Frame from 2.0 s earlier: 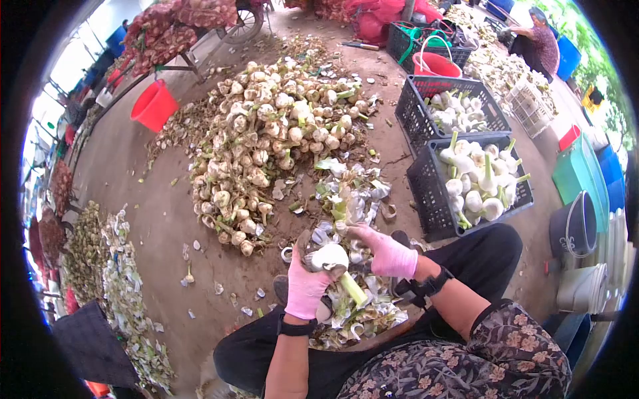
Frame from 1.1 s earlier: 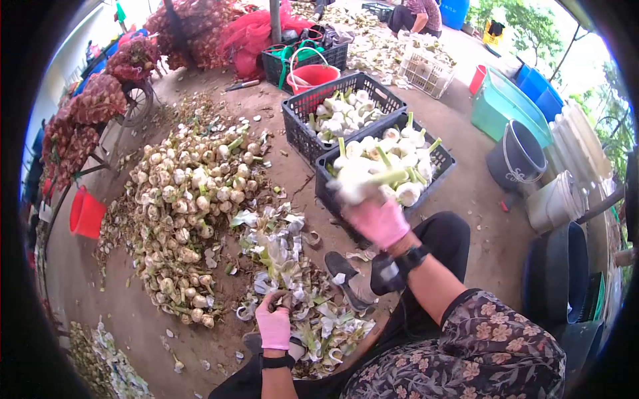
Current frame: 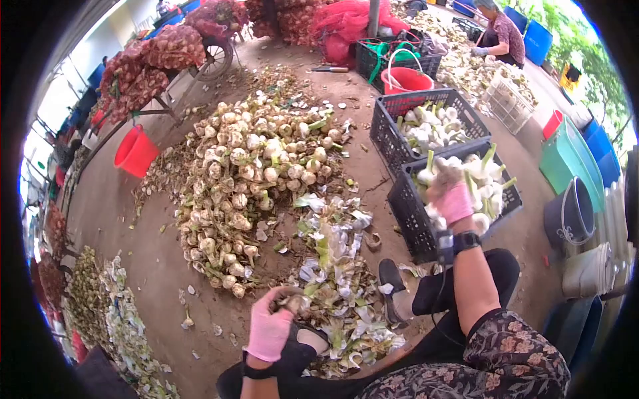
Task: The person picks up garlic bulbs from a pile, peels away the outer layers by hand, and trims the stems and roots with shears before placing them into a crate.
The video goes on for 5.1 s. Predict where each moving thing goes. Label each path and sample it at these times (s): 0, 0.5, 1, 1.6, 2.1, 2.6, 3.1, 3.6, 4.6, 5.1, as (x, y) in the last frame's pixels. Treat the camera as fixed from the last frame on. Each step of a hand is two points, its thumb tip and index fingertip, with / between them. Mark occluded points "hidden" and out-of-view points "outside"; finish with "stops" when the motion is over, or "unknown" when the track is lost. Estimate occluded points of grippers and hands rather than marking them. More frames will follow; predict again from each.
large garlic bulb with thick green stem: hidden (307, 163) (289, 205) (261, 287) (284, 303) (283, 310) (271, 306) (304, 318) (311, 327) (307, 313)
small metal trimming blade: hidden hidden hidden hidden (295, 292) (303, 295) (311, 298) hidden hidden (327, 308)
left hand: (301, 304)/(303, 292) (302, 323)/(302, 293) (292, 305)/(293, 280) (272, 302)/(243, 279) (299, 320)/(259, 294) (264, 323)/(270, 299) (281, 317)/(266, 296) (315, 343)/(293, 302) (280, 330)/(298, 309) (295, 322)/(295, 298)
right hand: (455, 174)/(437, 168) (310, 167)/(318, 157) (300, 187)/(298, 182) (270, 281)/(266, 273) (279, 290)/(279, 281) (308, 294)/(287, 280) (300, 300)/(291, 289) (332, 270)/(322, 257) (336, 276)/(324, 271) (335, 308)/(317, 298)

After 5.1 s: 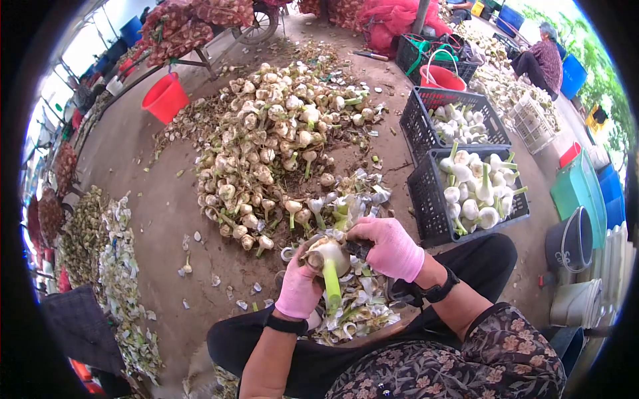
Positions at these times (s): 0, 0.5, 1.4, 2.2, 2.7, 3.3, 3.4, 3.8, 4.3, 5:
large garlic bulb with thick green stem: (327, 257) (339, 278) (344, 265) (411, 211) (520, 186) stops
small garlic bulb with thin green stem: (293, 206) (293, 206) (293, 206) (293, 206) (293, 206) (287, 202) (301, 216) (325, 235) (328, 237) (320, 237)
small metal trimming blade: (353, 248) (360, 254) (372, 264) hidden hidden hidden hidden hidden (339, 229) hidden
left hand: (321, 257)/(322, 237) (326, 280)/(337, 242) (364, 263)/(348, 238) (399, 227)/(385, 210) (382, 243)/(378, 241) (331, 266)/(334, 241) (334, 263)/(336, 241) (328, 255)/(317, 224) (335, 249)/(317, 223) (298, 226)/(323, 225)
right hand: (361, 250)/(346, 237) (357, 243)/(351, 236) (379, 256)/(373, 249) (434, 212)/(433, 195) (442, 183)/(441, 181) (297, 213)/(286, 203) (305, 219)/(299, 210) (334, 224)/(324, 224) (327, 226)/(328, 216) (352, 229)/(340, 212)

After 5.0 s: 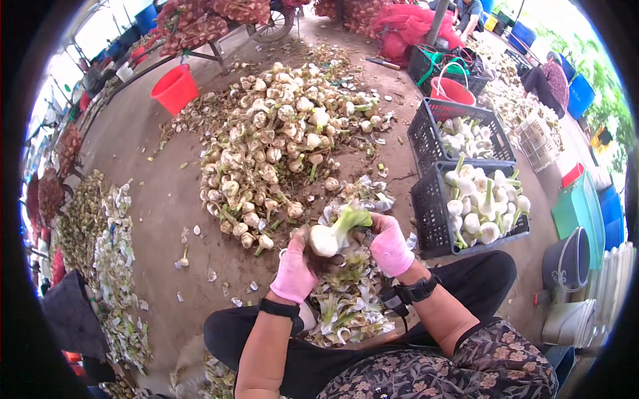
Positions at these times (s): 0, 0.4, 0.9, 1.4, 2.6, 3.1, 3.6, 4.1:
small garlic bulb with thin green stem: (323, 240) (323, 244) (340, 249) (331, 250) hidden hidden hidden hidden
garlic bulb with bright green stem: hidden hidden hidden hidden (321, 234) (314, 241) (318, 244) (323, 254)
small metal trimming blade: hidden hidden (366, 248) (353, 251) hidden hidden hidden (339, 247)
left hand: (303, 229)/(327, 229) (338, 258)/(326, 231) (349, 269)/(336, 231) (324, 249)/(330, 235) (335, 267)/(329, 248) (336, 288)/(343, 271) (327, 267)/(310, 239) (343, 264)/(312, 229)
right hand: (357, 235)/(346, 217) (348, 231)/(342, 218) (353, 251)/(344, 230) (357, 249)/(351, 237) (448, 139)/(443, 135) (321, 253)/(319, 246) (336, 246)/(329, 239) (326, 248)/(327, 224)

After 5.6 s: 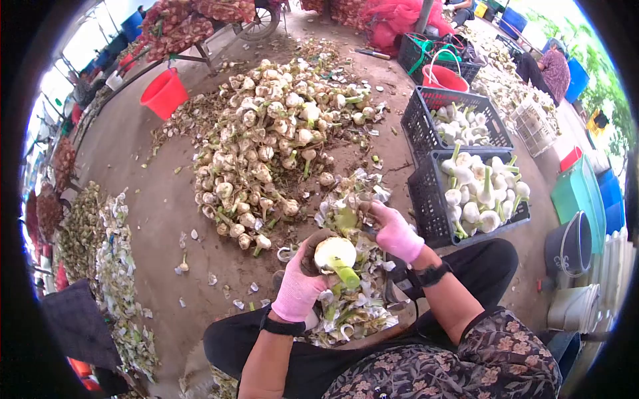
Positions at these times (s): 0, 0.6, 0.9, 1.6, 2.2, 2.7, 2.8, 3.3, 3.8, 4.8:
garlic bulb with bright green stem: (334, 255) (336, 249) (347, 263) (347, 265) (344, 257) (462, 119) (465, 107) (465, 107) (461, 95) hidden
small metal trimming blade: hidden (362, 244) (356, 230) (363, 254) hidden hidden hidden hidden hidden hidden
left hand: (347, 278)/(331, 236) (328, 261)/(329, 235) (321, 259)/(334, 239) (363, 279)/(340, 234) (348, 261)/(326, 237) (334, 261)/(326, 240) (334, 262)/(327, 239) (338, 237)/(341, 233) (376, 215)/(371, 205) (372, 200)/(364, 191)
right hand: (364, 225)/(357, 209) (362, 248)/(359, 237) (356, 225)/(356, 216) (364, 256)/(352, 241) (367, 266)/(346, 230) (454, 135)/(447, 131) (450, 131)/(449, 125) (363, 206)/(358, 201) (455, 103)/(455, 105) (504, 150)/(505, 138)

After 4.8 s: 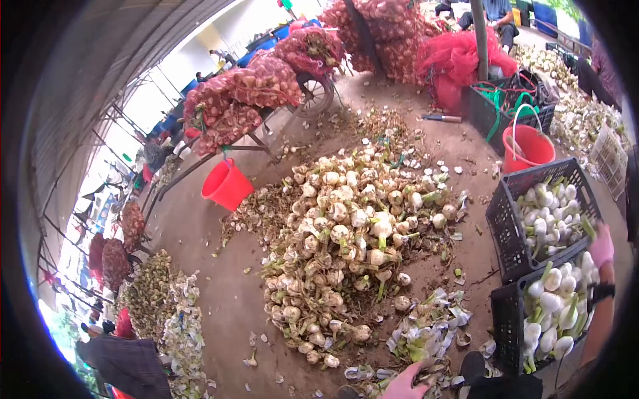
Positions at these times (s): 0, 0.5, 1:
left hand: (431, 380)/(428, 363) outside/(276, 391) (260, 395)/(259, 384)
right hand: (595, 242)/(597, 223) (589, 253)/(589, 237) (373, 342)/(373, 333)

